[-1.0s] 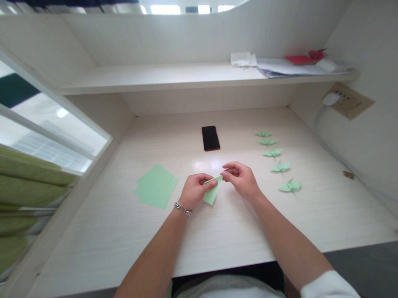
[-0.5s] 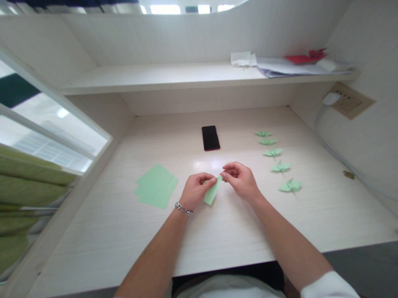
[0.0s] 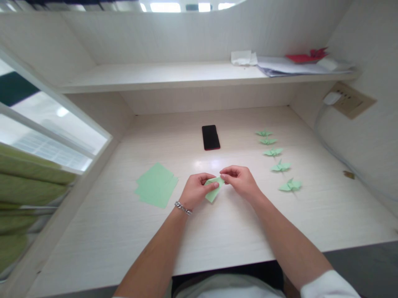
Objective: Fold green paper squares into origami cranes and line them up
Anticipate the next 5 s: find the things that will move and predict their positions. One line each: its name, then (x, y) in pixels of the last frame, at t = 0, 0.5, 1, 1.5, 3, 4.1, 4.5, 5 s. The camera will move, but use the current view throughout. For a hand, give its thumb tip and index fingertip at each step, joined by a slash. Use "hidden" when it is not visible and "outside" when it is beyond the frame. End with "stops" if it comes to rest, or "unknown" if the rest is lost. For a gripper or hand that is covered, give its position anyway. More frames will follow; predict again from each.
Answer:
folded green origami paper: (214, 189) (213, 189) (213, 193) (211, 191) (210, 191) (203, 183) (214, 199) (214, 175)
left hand: (220, 185)/(218, 181) (220, 186)/(218, 180) (218, 180)/(217, 183) (215, 178)/(211, 183) (214, 181)/(214, 184) (205, 176)/(204, 178) (213, 189)/(217, 192) (215, 176)/(213, 176)
right hand: (221, 177)/(220, 175) (220, 181)/(218, 179) (218, 182)/(217, 181) (217, 180)/(217, 180) (219, 183)/(218, 188) (230, 178)/(228, 181) (224, 187)/(223, 190) (224, 176)/(225, 178)

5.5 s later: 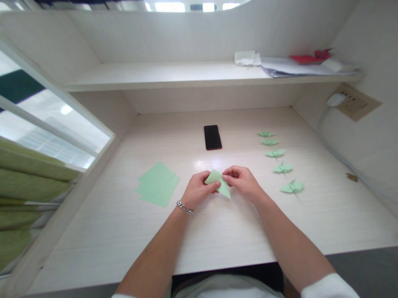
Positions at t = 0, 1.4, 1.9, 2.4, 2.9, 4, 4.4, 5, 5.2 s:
folded green origami paper: (219, 183) (219, 189) (219, 192) (217, 193) (217, 191) (217, 190) (218, 184) stops
right hand: (223, 178)/(223, 176) (227, 178)/(222, 181) (220, 185)/(219, 183) (218, 184)/(217, 183) (220, 185)/(220, 183) (221, 184)/(217, 182) (221, 179)/(220, 177) (220, 183)/(221, 177) (221, 183)/(221, 178)

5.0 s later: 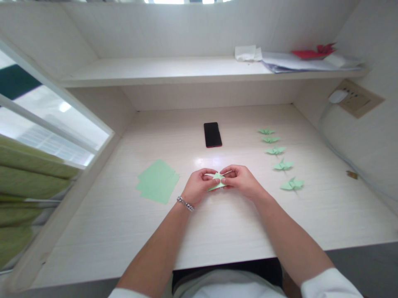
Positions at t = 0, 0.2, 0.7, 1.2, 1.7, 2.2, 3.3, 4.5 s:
left hand: (222, 181)/(218, 175) (221, 180)/(217, 174) (221, 182)/(217, 173) (220, 181)/(215, 172) (219, 181)/(214, 172) (218, 180)/(214, 172) (217, 177)/(212, 169) (216, 178)/(212, 170)

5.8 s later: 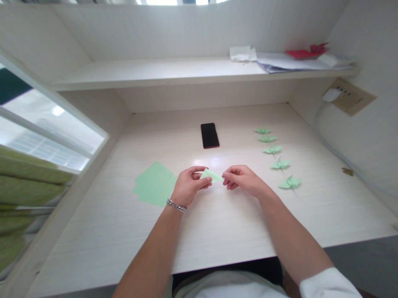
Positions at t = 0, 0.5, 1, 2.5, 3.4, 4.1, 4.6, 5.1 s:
folded green origami paper: (211, 175) (212, 178) (213, 179) (210, 175) (217, 182) stops
left hand: (213, 178)/(208, 170) (216, 181)/(212, 172) (217, 180)/(213, 174) (214, 179)/(207, 170) (222, 186)/(217, 175) (221, 188)/(218, 174) (222, 185)/(217, 174) (219, 180)/(216, 176)
right hand: (223, 175)/(223, 180) (219, 180)/(221, 185) (217, 181)/(220, 186) (222, 178)/(225, 183) stops

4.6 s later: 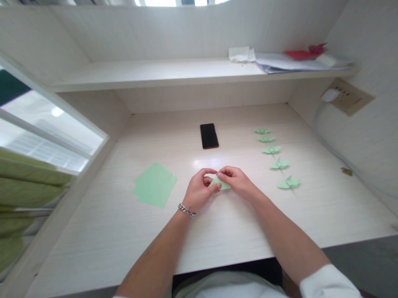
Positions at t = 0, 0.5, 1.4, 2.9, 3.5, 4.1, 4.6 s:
folded green origami paper: (219, 183) (218, 182) (205, 175) (216, 175) stops
left hand: (222, 185)/(217, 174) (219, 180)/(216, 176) (202, 169)/(201, 170) (212, 173)/(210, 172) (221, 184)/(217, 171) (222, 185)/(218, 172) (219, 181)/(215, 170)
right hand: (219, 176)/(220, 179) (221, 176)/(222, 181) (228, 172)/(226, 174) (221, 172)/(219, 174) (218, 177)/(216, 171) (218, 177)/(217, 172) (222, 175)/(219, 170)

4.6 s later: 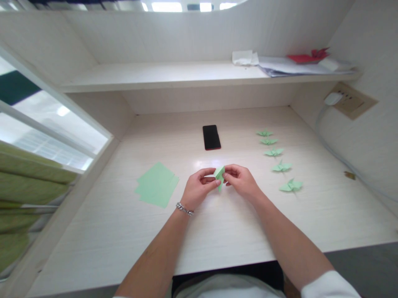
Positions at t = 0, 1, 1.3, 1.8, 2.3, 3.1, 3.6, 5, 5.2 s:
folded green origami paper: (220, 175) (223, 181) (221, 180) (220, 179) (217, 177) (219, 176) (217, 181) (218, 189) (218, 190)
left hand: (221, 183)/(217, 171) (218, 177)/(217, 174) (216, 177)/(215, 174) (215, 176)/(214, 176) (214, 175)/(211, 173) (215, 176)/(216, 173) (214, 182)/(217, 177) (219, 183)/(219, 184) (220, 183)/(219, 184)
right hand: (223, 176)/(220, 172) (222, 177)/(219, 172) (223, 176)/(221, 171) (223, 176)/(221, 172) (220, 176)/(221, 168) (223, 175)/(223, 166) (222, 176)/(221, 169) (219, 183)/(218, 182) (220, 184)/(219, 183)

